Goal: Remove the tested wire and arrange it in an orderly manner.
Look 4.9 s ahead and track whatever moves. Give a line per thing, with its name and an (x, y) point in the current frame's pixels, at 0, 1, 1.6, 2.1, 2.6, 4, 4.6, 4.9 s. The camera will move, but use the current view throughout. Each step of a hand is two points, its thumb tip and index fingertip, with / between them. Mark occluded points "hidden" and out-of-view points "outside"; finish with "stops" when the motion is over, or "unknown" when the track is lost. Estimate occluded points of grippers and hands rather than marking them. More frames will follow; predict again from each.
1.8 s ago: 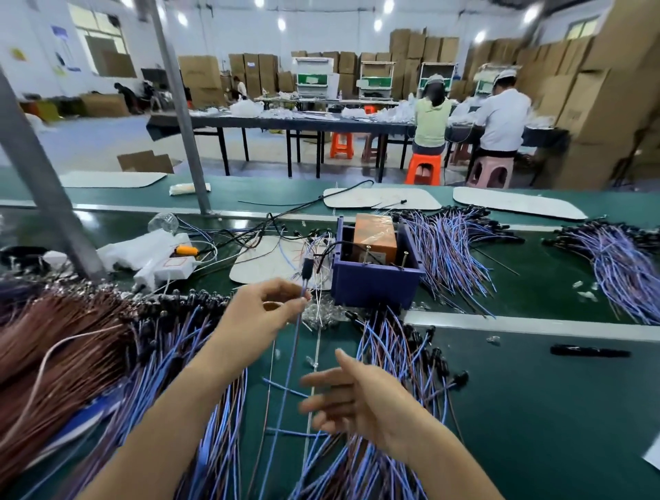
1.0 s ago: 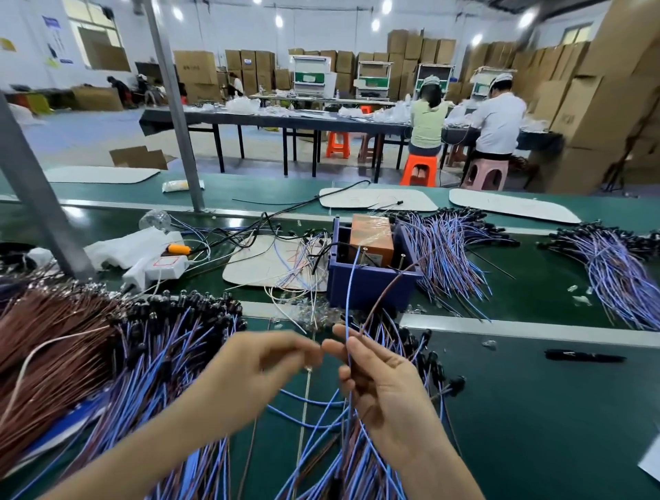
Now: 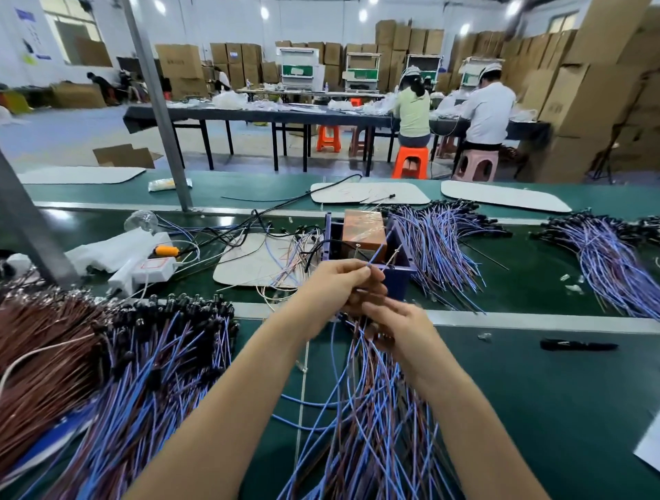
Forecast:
left hand: (367, 270)/(384, 279) (340, 287)/(354, 295) (336, 275)/(344, 284) (343, 282)/(346, 287) (348, 281)/(352, 285) (352, 275)/(352, 283) stops
right hand: (360, 309)/(349, 305) (397, 304)/(388, 299) (395, 286)/(386, 287) (400, 289)/(388, 288) (401, 291)/(389, 294) (391, 290)/(379, 292) stops

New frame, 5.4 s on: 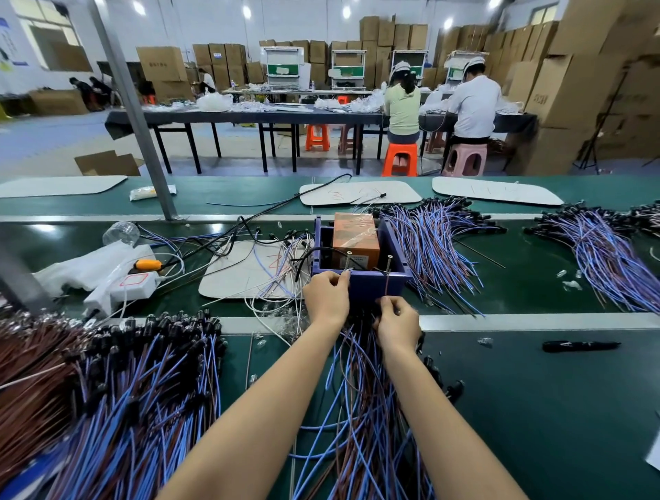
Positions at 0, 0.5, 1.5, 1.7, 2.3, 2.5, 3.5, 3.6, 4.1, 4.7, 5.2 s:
blue and brown lamp wire: (332, 371) (332, 371) (331, 373) (329, 374) (315, 395) hidden hidden hidden hidden hidden hidden
left hand: (345, 268)/(349, 287) (342, 267)/(346, 286) (342, 266)/(339, 265) (342, 266)/(339, 265) (334, 327)/(345, 310) outside/(318, 482) (270, 471)/(296, 438) (204, 414)/(218, 379) (219, 373)/(228, 358) unknown
right hand: (387, 297)/(376, 301) (385, 297)/(373, 301) (392, 297)/(396, 273) (390, 298)/(396, 274) (362, 339)/(349, 348) (354, 439)/(330, 481) (362, 370)/(351, 325) (363, 368)/(349, 325) (347, 363)/(344, 327) unknown

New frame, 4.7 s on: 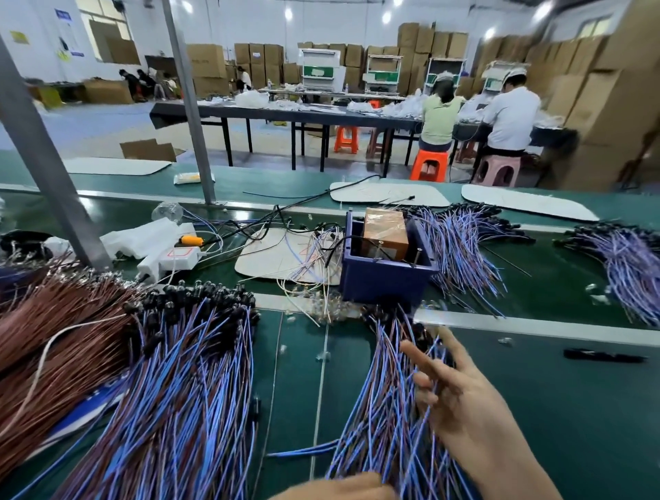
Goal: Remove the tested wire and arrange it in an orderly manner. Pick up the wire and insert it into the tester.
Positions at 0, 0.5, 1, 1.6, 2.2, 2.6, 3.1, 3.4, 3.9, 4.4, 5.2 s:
purple bin with orange tester: (386, 259) (386, 259) (386, 259) (386, 259) (386, 259) (386, 258) (372, 278) (370, 286) stops
bundle of blue and brown wires: (394, 407) (394, 407) (410, 409) (429, 424) (431, 426) (434, 420) (432, 424) (432, 430) (457, 401) stops
blue and brown lamp wire: hidden hidden (427, 322) (430, 327) (439, 329) (442, 325) (458, 342) (476, 344) (415, 337) (458, 259) (377, 416)

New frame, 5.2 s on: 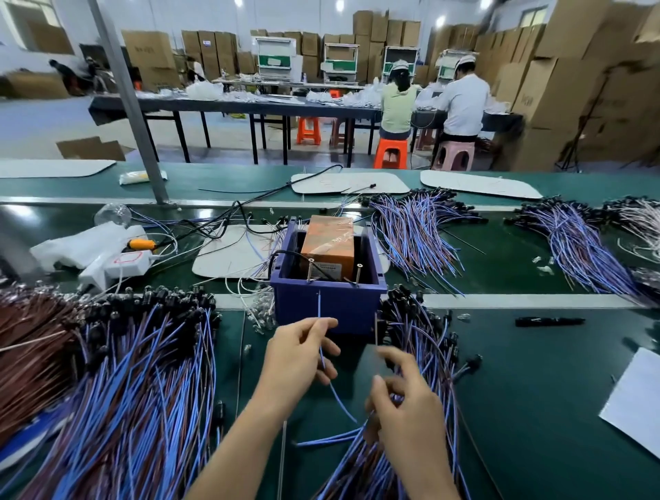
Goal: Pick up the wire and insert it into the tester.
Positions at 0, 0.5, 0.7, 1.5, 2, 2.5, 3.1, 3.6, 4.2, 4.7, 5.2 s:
blue and brown lamp wire: (342, 404) (331, 393) (330, 391) (327, 393) (351, 468) (278, 473) hidden hidden hidden hidden hidden
blue and brown lamp wire: hidden hidden hidden hidden hidden hidden hidden (225, 422) (369, 418) (364, 373) (349, 363)
left hand: (321, 320)/(340, 322) (312, 299)/(326, 311) (309, 295)/(324, 304) (305, 302)/(319, 311) (301, 432)/(338, 446) (286, 437)/(324, 443) (239, 388)/(232, 376) (248, 341)/(250, 322) (344, 460)/(348, 470) (317, 309)/(346, 336) (349, 277)/(364, 276)
right hand: (373, 378)/(367, 355) (363, 323)/(346, 322) (359, 318)/(341, 321) (351, 323)/(333, 326) (381, 401)/(377, 402) (379, 412)/(389, 418) (400, 389)/(386, 387) (385, 341)/(373, 375) (365, 317)/(333, 331) (355, 326)/(316, 330) (339, 374)/(320, 358)

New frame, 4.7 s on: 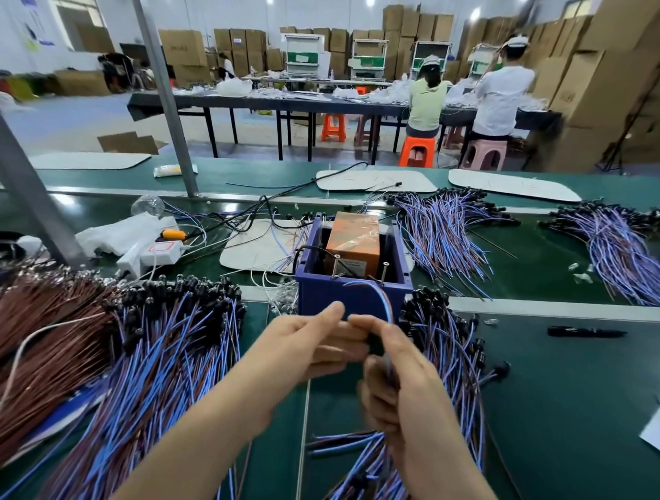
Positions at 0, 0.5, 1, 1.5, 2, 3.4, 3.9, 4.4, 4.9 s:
blue and brown lamp wire: (390, 371) (374, 360) (352, 377) (333, 391) (331, 398) (348, 417) (335, 361) (359, 378) hidden
left hand: (345, 305)/(372, 333) (377, 274)/(393, 274) (363, 306)/(379, 301) (334, 310)/(346, 311) (330, 312)/(341, 317) (370, 362)/(377, 381) unknown
right hand: (382, 324)/(343, 326) (364, 371)/(344, 354) (373, 286)/(366, 286) (382, 311)/(375, 314) (393, 314)/(384, 317) (352, 389)/(350, 405) (354, 387)/(304, 452) (422, 314)/(408, 323) (413, 349)/(412, 357)

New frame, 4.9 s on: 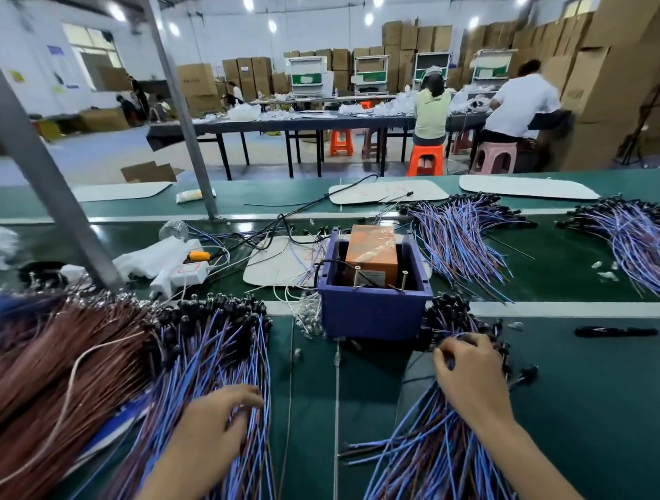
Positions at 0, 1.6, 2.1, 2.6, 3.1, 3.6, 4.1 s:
blue and brown lamp wire: hidden (417, 388) (406, 383) (395, 369) (375, 374) (374, 382) (377, 404)
left hand: (245, 410)/(272, 408) (284, 486)/(299, 489) (398, 284)/(409, 276) (378, 293)/(381, 295) (360, 304)/(365, 307) (357, 303)/(359, 306) (353, 301)/(355, 304)
right hand: (437, 355)/(437, 362) (450, 322)/(423, 330) (394, 353)/(373, 370) (375, 295)/(373, 291) (409, 304)/(409, 306) stops

